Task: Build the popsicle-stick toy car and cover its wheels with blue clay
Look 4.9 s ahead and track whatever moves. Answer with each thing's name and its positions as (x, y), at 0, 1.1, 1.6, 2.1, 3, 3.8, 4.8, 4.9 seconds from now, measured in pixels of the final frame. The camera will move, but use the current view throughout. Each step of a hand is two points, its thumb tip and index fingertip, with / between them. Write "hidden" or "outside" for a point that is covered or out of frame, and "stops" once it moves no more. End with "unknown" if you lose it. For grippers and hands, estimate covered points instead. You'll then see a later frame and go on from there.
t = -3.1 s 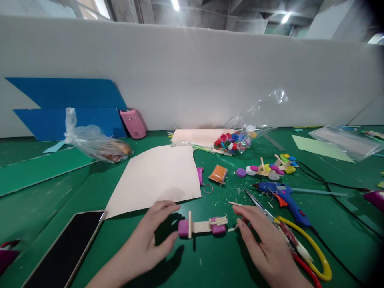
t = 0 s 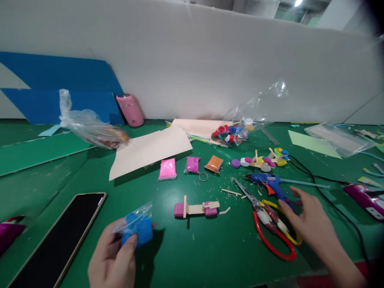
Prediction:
bag of blue clay: (137, 228) (149, 237) (214, 261) (205, 261) (211, 251) (214, 274) (199, 244) (198, 244)
left hand: (132, 232)/(129, 222) (145, 233)/(151, 226) (215, 258)/(215, 251) (219, 261)/(218, 245) (221, 250)/(219, 236) (221, 269)/(225, 250) (203, 246)/(204, 228) (204, 247)/(206, 230)
right hand: (281, 202)/(289, 190) (270, 223)/(265, 207) (226, 246)/(219, 225) (223, 251)/(214, 247) (232, 238)/(225, 232) (231, 261)/(224, 256) (210, 245)/(211, 255) (210, 244)/(211, 252)

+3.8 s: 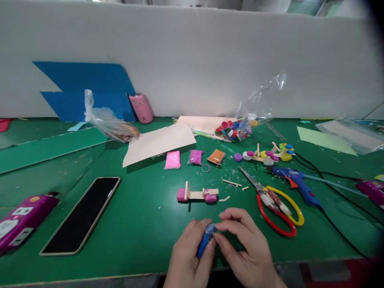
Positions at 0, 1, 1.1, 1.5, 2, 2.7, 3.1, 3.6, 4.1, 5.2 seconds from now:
bag of blue clay: (206, 240) (193, 215) (193, 215) (199, 216) (196, 215) (198, 224) (197, 230) (197, 231) (194, 223) (200, 210)
left hand: (214, 240)/(218, 225) (199, 222)/(202, 209) (200, 224)/(203, 210) (205, 225)/(206, 210) (200, 225)/(200, 204) (205, 237)/(205, 205) (206, 256)/(209, 207) (214, 255)/(216, 216) (202, 210)/(209, 213) (196, 216)/(201, 205)
right hand: (222, 234)/(216, 229) (205, 220)/(206, 228) (205, 219)/(206, 226) (213, 218)/(214, 225) (214, 219)/(202, 218) (213, 229)/(207, 221) (210, 237)/(203, 230) (208, 245)/(208, 237) (206, 229)/(200, 221) (217, 209)/(216, 216)

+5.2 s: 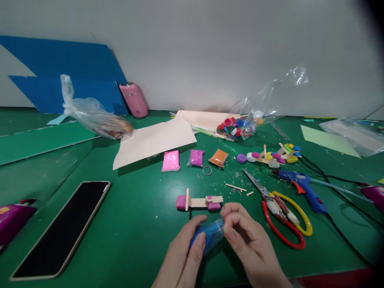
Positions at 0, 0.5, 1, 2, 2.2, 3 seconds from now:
bag of blue clay: (208, 236) (206, 257) (206, 258) (204, 262) (192, 250) (151, 210)
small piece of blue clay: hidden hidden hidden (227, 263) (237, 242) (209, 228)
right hand: (227, 228)/(226, 237) (227, 247)/(212, 256) (215, 263)/(212, 258) (232, 279)/(225, 268) (247, 241)/(239, 242) (211, 237)/(205, 243)

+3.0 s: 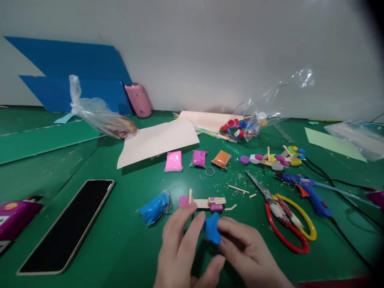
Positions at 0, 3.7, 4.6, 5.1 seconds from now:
left hand: (206, 244)/(202, 212) (222, 213)/(228, 200) (213, 205)/(222, 202) (195, 215)/(226, 201)
right hand: (215, 238)/(207, 244) (203, 232)/(211, 185) (215, 247)/(214, 208) outside/(190, 214)

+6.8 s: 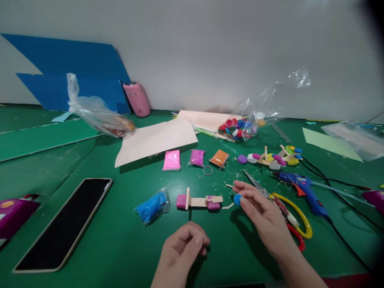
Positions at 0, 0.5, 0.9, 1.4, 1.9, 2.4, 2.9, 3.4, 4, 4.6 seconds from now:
small piece of blue clay: (238, 199) (223, 209) (219, 236) (216, 223) (199, 222) (203, 224) (203, 223) (205, 218) (202, 220) (201, 219)
left hand: (203, 231)/(207, 248) (187, 217)/(177, 200) (190, 206)/(187, 184) (190, 222)/(189, 215) (203, 225)/(206, 238) (206, 226)/(207, 234) (208, 227)/(209, 241) (208, 227)/(212, 226) (206, 227)/(208, 236) (204, 225)/(205, 237)
right hand: (241, 199)/(237, 201) (226, 206)/(222, 211) (221, 233)/(217, 239) (219, 221)/(214, 224) (211, 226)/(203, 215) (205, 241)/(198, 216) (210, 226)/(201, 219) (210, 216)/(203, 217) (203, 217)/(204, 224) (202, 211)/(201, 221)

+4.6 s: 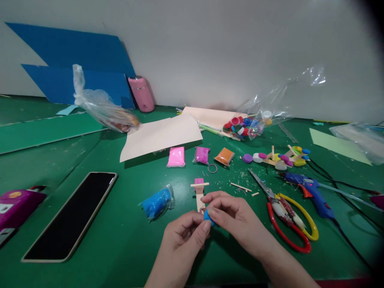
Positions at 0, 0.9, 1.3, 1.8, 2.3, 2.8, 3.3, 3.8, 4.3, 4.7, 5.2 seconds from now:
small piece of blue clay: (208, 217) (208, 216) (207, 217) (202, 212) (205, 207) (204, 208) (204, 207) (205, 207) (202, 210) stops
left hand: (212, 223)/(212, 234) (209, 219)/(210, 238) (210, 219)/(211, 225) (202, 213)/(202, 221) (195, 214)/(199, 211) (202, 219)/(206, 211) (198, 213)/(204, 208) (203, 213)/(209, 203) (201, 214)/(210, 209) stops
right hand: (210, 209)/(208, 219) (213, 205)/(210, 226) (208, 214)/(207, 219) (205, 226)/(199, 200) (205, 216)/(200, 200) (204, 216)/(198, 201) (204, 217)/(198, 197) (206, 199)/(202, 203) (199, 205)/(202, 208) stops

